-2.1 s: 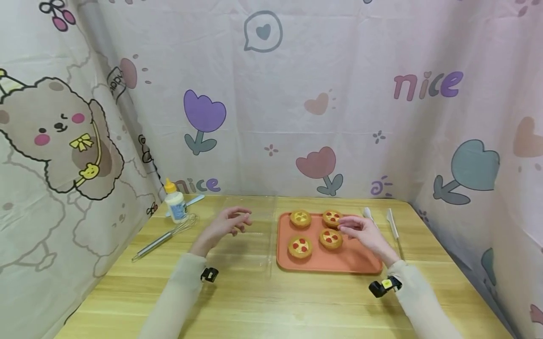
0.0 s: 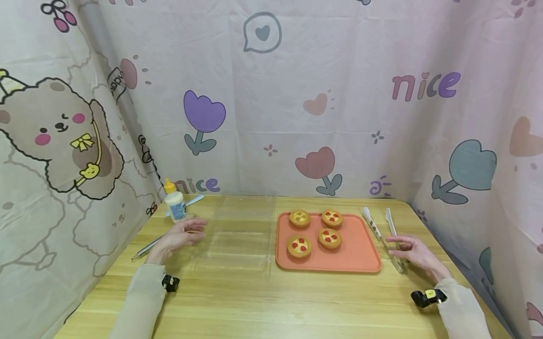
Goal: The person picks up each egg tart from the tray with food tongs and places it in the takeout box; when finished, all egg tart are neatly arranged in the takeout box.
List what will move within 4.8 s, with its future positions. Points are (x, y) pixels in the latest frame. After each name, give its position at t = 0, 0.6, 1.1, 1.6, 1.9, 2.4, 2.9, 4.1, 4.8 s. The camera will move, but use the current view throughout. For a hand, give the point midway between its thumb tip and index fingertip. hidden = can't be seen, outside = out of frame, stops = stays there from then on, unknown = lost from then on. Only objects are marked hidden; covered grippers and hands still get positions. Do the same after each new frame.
white-tipped metal food tongs: (387, 236) (386, 235) (385, 236) (391, 227) (384, 223) (373, 221) (369, 225) (362, 244) (359, 243)
right hand: (386, 249) (383, 249) (386, 246) (391, 238) (386, 233) (380, 228) (378, 235) (374, 250) (373, 249)

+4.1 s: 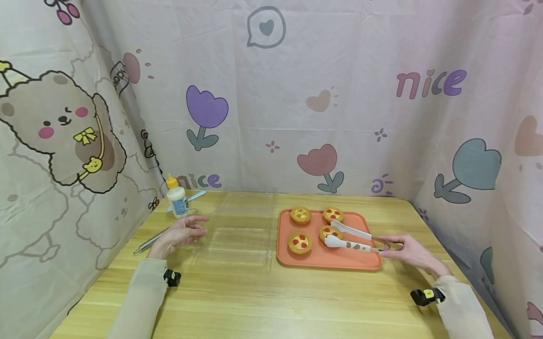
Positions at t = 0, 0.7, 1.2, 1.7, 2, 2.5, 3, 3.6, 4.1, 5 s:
white-tipped metal food tongs: (363, 241) (360, 240) (356, 236) (346, 230) (336, 229) (320, 226) (303, 224) (290, 225) (276, 225) (256, 226)
egg tart with red topping: (330, 235) (330, 235) (326, 230) (316, 224) (306, 224) (292, 222) (274, 221) (261, 223) (248, 224) (229, 228)
right hand: (375, 247) (373, 247) (370, 243) (359, 239) (349, 237) (331, 233) (314, 231) (298, 232) (285, 231) (262, 231)

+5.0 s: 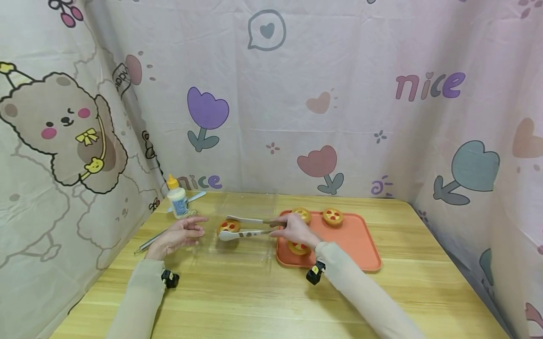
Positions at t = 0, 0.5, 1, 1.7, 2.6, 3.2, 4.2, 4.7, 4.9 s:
white-tipped metal food tongs: (256, 227) (252, 228) (250, 228) (251, 226) (253, 225) (265, 225) (285, 226) (300, 223) (305, 223)
right hand: (262, 231) (256, 232) (253, 231) (256, 230) (258, 229) (270, 229) (293, 231) (309, 228) (314, 229)

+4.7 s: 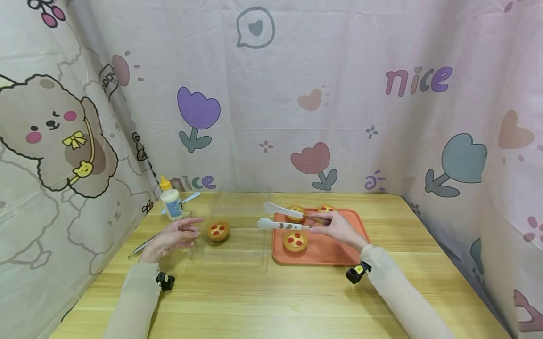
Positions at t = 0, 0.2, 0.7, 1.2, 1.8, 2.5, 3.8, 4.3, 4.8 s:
white-tipped metal food tongs: (295, 220) (300, 221) (311, 222) (322, 228) (326, 235) (325, 238) (320, 230) (313, 226) (304, 225)
egg tart with red topping: (295, 242) (295, 242) (295, 242) (295, 242) (295, 242) (295, 242) (289, 231) (282, 226) (271, 223)
right hand: (304, 225) (309, 226) (322, 226) (332, 233) (337, 237) (336, 240) (331, 234) (324, 232) (315, 230)

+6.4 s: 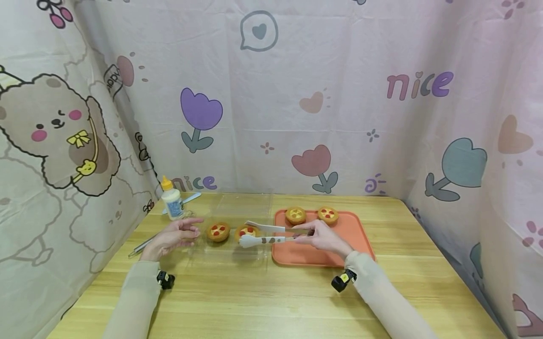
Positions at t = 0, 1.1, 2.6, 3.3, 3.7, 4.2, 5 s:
white-tipped metal food tongs: (278, 234) (264, 237) (254, 238) (261, 236) (258, 237) (254, 238) (261, 233)
egg tart with red topping: (247, 234) (235, 241) (224, 246) (225, 247) (220, 249) stops
right hand: (286, 238) (271, 239) (261, 240) (269, 235) (265, 238) (262, 239) (268, 235)

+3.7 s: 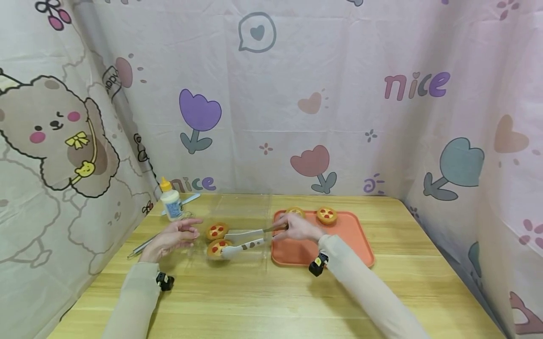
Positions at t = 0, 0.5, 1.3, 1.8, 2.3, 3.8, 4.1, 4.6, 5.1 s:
white-tipped metal food tongs: (257, 237) (253, 239) (260, 233) (270, 229) (281, 227) (330, 219) (338, 218) (349, 217) (353, 217)
right hand: (264, 238) (261, 239) (267, 235) (277, 231) (290, 229) (341, 225) (349, 224) (360, 224) (364, 224)

